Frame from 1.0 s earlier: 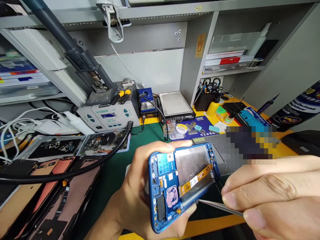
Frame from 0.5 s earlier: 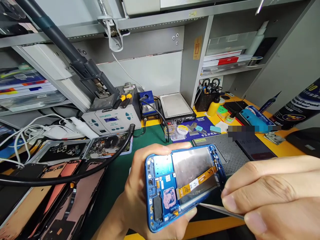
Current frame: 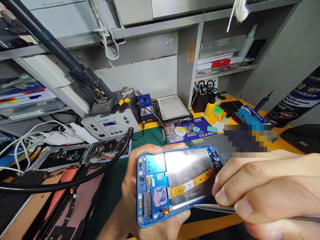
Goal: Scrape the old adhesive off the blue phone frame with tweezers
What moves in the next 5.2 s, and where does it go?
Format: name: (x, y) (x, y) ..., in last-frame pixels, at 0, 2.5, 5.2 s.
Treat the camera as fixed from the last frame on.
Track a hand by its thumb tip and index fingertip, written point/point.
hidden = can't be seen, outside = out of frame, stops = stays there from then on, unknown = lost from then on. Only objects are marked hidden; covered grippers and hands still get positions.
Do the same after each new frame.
left hand: (187, 213)/(161, 153) (188, 201)/(159, 152) unknown

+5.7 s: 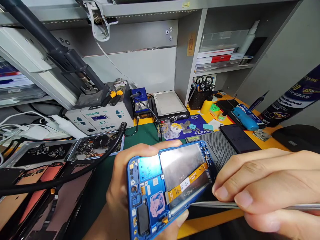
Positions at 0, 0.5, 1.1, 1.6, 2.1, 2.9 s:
blue phone frame: (170, 187) (169, 183) (170, 180) (173, 170) (171, 170) hidden
metal tweezers: (250, 206) (264, 190) (256, 189) (248, 165) (240, 163) (255, 173)
left hand: (184, 201)/(154, 153) (174, 201)/(152, 149) (175, 207)/(153, 149) (176, 194)/(157, 143) (176, 194)/(157, 142) unknown
right hand: (246, 221)/(239, 210) (231, 198)/(232, 193) (232, 198)/(236, 192) (226, 175)/(229, 172) (222, 167)/(224, 168) (235, 188)/(235, 178)

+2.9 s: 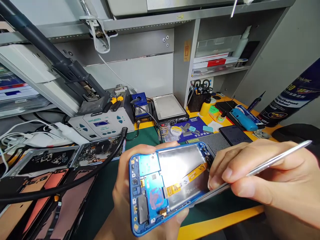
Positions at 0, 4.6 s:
metal tweezers: (247, 174) (243, 194)
right hand: (231, 189)/(230, 180) (246, 215)/(236, 202)

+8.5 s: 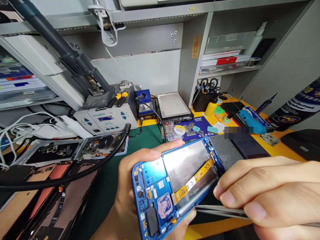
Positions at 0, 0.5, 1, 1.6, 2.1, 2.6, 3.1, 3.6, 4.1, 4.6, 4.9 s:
blue phone frame: (178, 187) (176, 156) (177, 151) (174, 152) (176, 151) (174, 152) (159, 148) (151, 156) (167, 176) (170, 167) (168, 167)
metal tweezers: (242, 214) outside (219, 138) (213, 138) (215, 134) (212, 136) (194, 147) (205, 130) (210, 113) (207, 129) (200, 139)
left hand: (196, 206)/(157, 158) (171, 174)/(152, 137) (167, 164)/(157, 136) (173, 168)/(151, 135) (150, 162)/(152, 133) (156, 163)/(148, 133) (138, 145)/(150, 130) (136, 134)/(162, 132) (158, 143)/(194, 168) (162, 143)/(188, 158) (161, 145)/(188, 159)
right hand: outside/(257, 225) (283, 122)/(270, 148) (210, 173)/(190, 140) (202, 170)/(184, 140) (207, 166)/(185, 137) (202, 167)/(184, 140) (178, 182)/(176, 149) (199, 136)/(190, 145) (224, 91)/(201, 111) (192, 134)/(188, 132) (186, 146)/(184, 141)

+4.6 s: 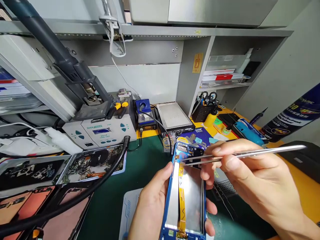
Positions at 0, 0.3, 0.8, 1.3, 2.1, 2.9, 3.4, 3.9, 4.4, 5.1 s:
blue phone frame: (186, 193) (185, 194) (187, 196) (186, 197) (188, 198) stops
metal tweezers: (240, 155) (232, 166) (232, 175) (232, 175) (237, 173) (235, 174) (238, 175) (244, 193) (246, 199) (246, 195)
left hand: (172, 162)/(206, 181) (172, 164)/(209, 184) (173, 169)/(207, 205) (176, 165)/(208, 199) (175, 168)/(208, 196) (173, 168)/(207, 195) (175, 159)/(211, 175) (175, 168)/(206, 188) (178, 165)/(201, 179) (176, 168)/(204, 185)
right hand: (221, 160)/(215, 156) (214, 173)/(212, 167) (207, 185)/(208, 184) (205, 188)/(206, 185) (206, 183)/(210, 182) (207, 183)/(210, 182) (208, 184)/(213, 182) (208, 192)/(207, 187) (206, 196)/(206, 193) (206, 187)/(197, 190)

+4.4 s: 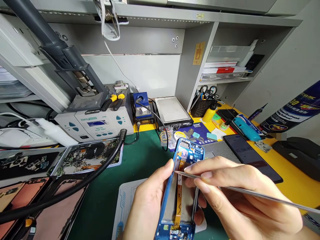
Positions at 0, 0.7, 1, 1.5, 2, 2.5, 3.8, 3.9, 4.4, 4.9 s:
left hand: (174, 158)/(197, 171) (172, 160)/(200, 177) (173, 162)/(195, 169) (173, 162)/(197, 172) (173, 162)/(198, 179) (175, 164)/(202, 181) (174, 161)/(200, 183) (173, 161)/(195, 177) (172, 164)/(185, 177) (173, 163)/(196, 175)
right hand: (201, 188)/(201, 184) (201, 179)/(191, 182) (202, 183)/(190, 186) (204, 183)/(192, 186) (202, 182)/(194, 184) (201, 181)/(193, 186) (202, 180)/(193, 186) (202, 183)/(194, 186) (201, 189)/(193, 186) (201, 184)/(193, 185)

